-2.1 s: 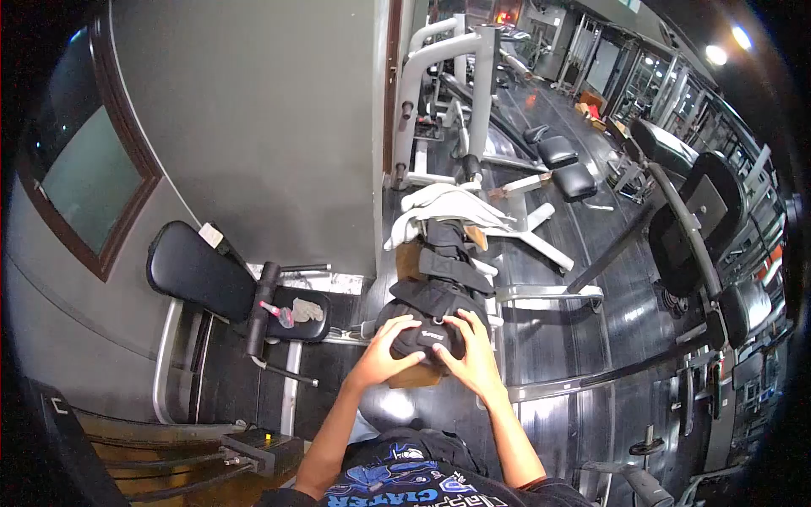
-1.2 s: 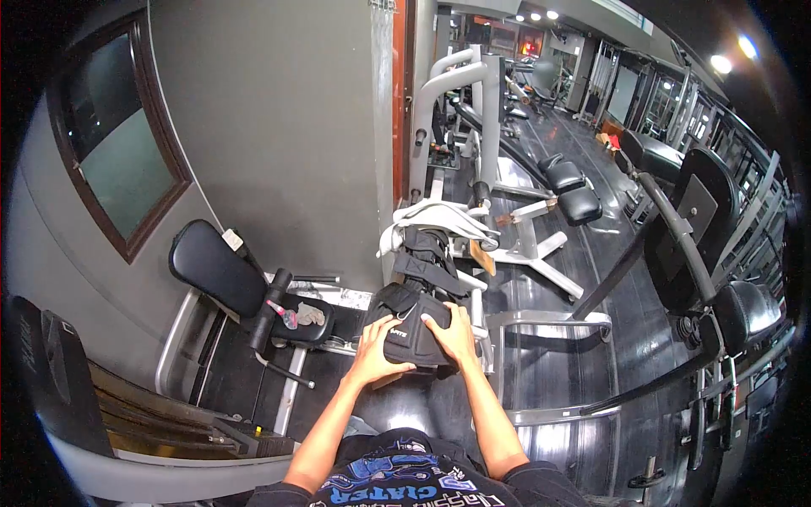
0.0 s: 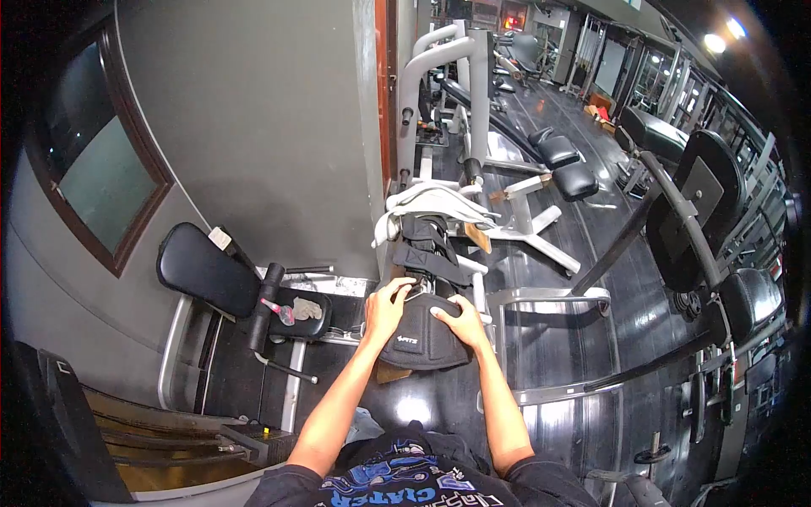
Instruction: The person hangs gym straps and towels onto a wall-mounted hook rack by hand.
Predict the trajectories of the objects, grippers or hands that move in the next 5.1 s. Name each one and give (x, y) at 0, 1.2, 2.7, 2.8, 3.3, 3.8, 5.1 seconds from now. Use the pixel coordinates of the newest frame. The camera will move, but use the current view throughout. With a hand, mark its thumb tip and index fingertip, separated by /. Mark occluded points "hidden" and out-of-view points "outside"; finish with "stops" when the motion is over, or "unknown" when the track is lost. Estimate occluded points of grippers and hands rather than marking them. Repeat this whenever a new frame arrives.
black strap with metal hooks: hidden (413, 291) (410, 303) (411, 304) (434, 307) (525, 336) (567, 211)
left hand: (408, 289)/(409, 280) (419, 334)/(410, 321) (405, 291)/(386, 271) (402, 293)/(379, 276) (415, 293)/(413, 279) (532, 344)/(530, 319) (578, 215)/(569, 193)
right hand: (432, 313)/(443, 307) (450, 296)/(446, 298) (422, 298)/(431, 291) (421, 299)/(431, 291) (482, 298)/(496, 288) (558, 344)/(553, 329) (598, 218)/(592, 212)

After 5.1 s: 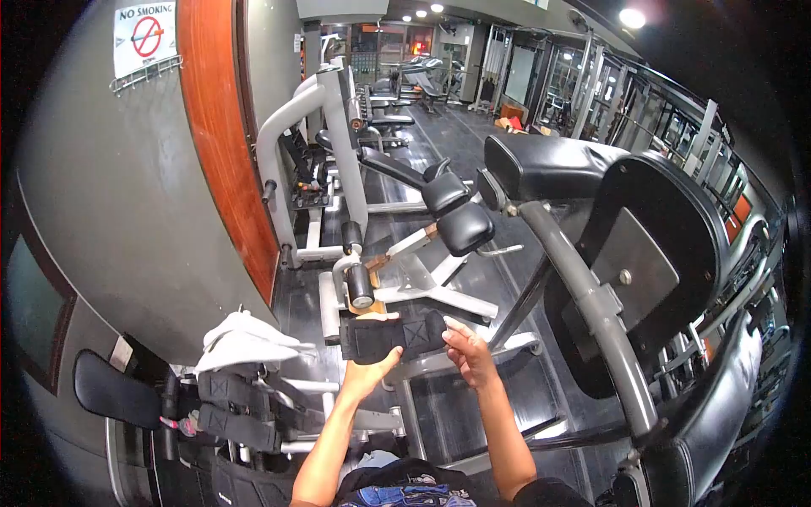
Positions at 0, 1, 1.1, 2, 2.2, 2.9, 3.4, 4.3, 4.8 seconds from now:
black strap with metal hooks: (393, 337) (345, 278) (334, 274) (259, 201) (254, 197) (217, 188) (171, 169) (130, 128) (129, 137)
left hand: (400, 350)/(382, 320) (352, 257)/(344, 242) (340, 247)/(332, 236) (239, 177)/(243, 185) (230, 175)/(230, 179) (192, 168)/(191, 169) (145, 144)/(144, 148) (112, 93)/(106, 102) (109, 103)/(106, 111)
right hand: (445, 335)/(443, 319) (365, 236)/(356, 241) (350, 228)/(342, 233) (254, 165)/(249, 165) (238, 163)/(234, 162) (199, 160)/(194, 165) (153, 140)/(144, 137) (122, 92)/(119, 85) (120, 103)/(116, 95)

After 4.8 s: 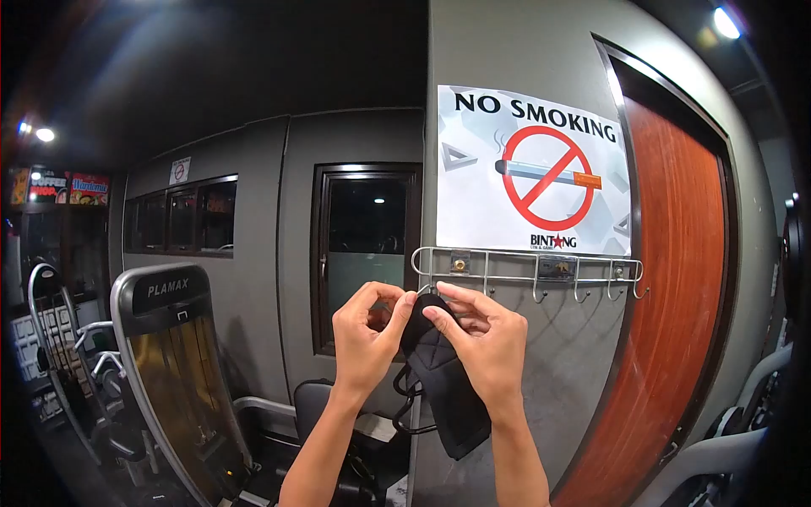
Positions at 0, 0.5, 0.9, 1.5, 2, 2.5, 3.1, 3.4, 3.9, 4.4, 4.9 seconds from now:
black strap with metal hooks: outside outside outside outside outside outside outside outside outside (155, 506) outside
left hand: (412, 294)/(405, 303) (409, 310)/(402, 312) (385, 368)/(376, 368) outside outside outside outside outside outside outside/(139, 499) outside/(154, 499)
right hand: (429, 312)/(443, 285) (427, 326)/(442, 297) (445, 405)/(452, 405) outside outside outside outside outside outside/(176, 503) outside outside

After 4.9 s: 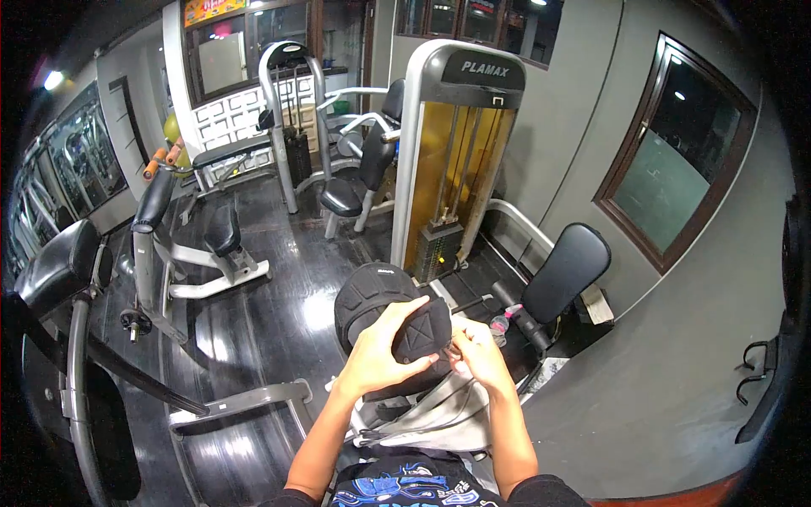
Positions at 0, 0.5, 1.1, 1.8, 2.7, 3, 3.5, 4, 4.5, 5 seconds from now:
black strap with metal hooks: (422, 332) (496, 379) (609, 488) (641, 505) (605, 489) (588, 489) (603, 459) (632, 498) outside hidden
left hand: (433, 361)/(426, 298) (508, 365)/(497, 371) (617, 491)/(610, 484) outside/(650, 502) (652, 439)/(645, 455) (643, 428)/(630, 437) (650, 371)/(637, 389) (661, 468)/(666, 459) (666, 482)/(670, 478) unknown
right hand: (448, 322)/(444, 343) (529, 394)/(529, 392) (629, 495)/(636, 488) outside/(648, 503) (620, 491)/(633, 476) (615, 489)/(621, 483) outside (657, 503)/(686, 486) (673, 486)/(676, 474) unknown

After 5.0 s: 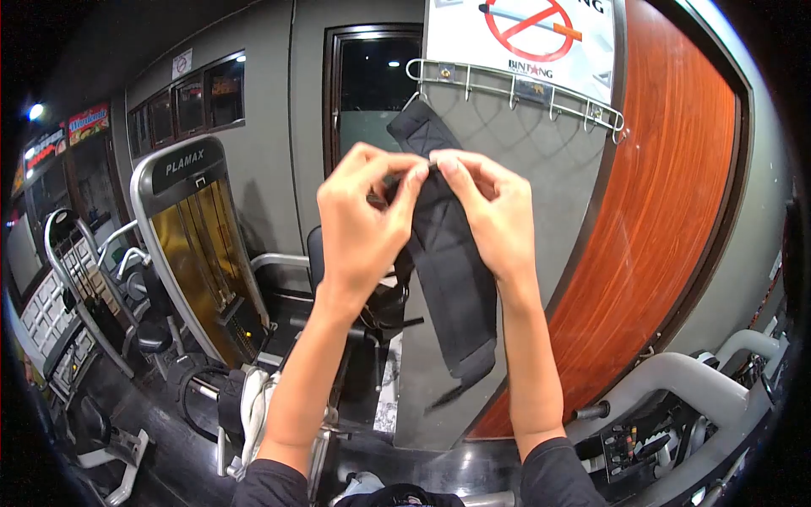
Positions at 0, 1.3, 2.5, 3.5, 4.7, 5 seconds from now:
black strap with metal hooks: (454, 269) (437, 179) (448, 223) stops
left hand: (422, 170)/(418, 161) (407, 95)/(406, 94) (382, 258)/(380, 245) (224, 408)/(216, 403) (207, 392)/(208, 392) (189, 384)/(193, 386)
right hand: (443, 163)/(434, 155) (423, 98)/(431, 63) (372, 305)/(376, 288) (225, 405)/(218, 389) (225, 378)/(223, 369) (227, 369)/(229, 372)

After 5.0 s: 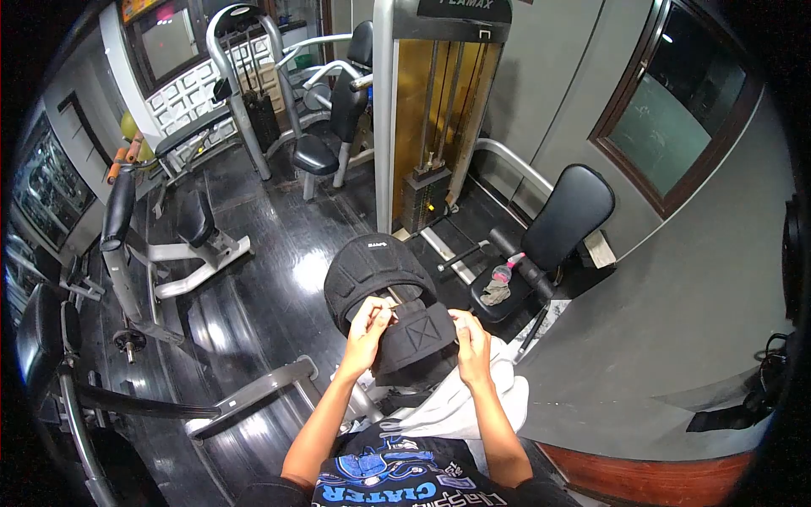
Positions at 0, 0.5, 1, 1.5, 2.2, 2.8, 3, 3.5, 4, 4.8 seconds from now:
black strap with metal hooks: (417, 337) (398, 331) (420, 379) (549, 473) outside hidden hidden hidden hidden hidden
left hand: (389, 312)/(390, 312) (360, 305)/(363, 307) (388, 384)/(364, 362) (516, 483)/(517, 440) (656, 497)/(661, 486) unknown
right hand: (457, 320)/(449, 315) (441, 333)/(441, 309) (472, 332)/(476, 317) (595, 424)/(596, 404) (658, 496)/(666, 482) unknown

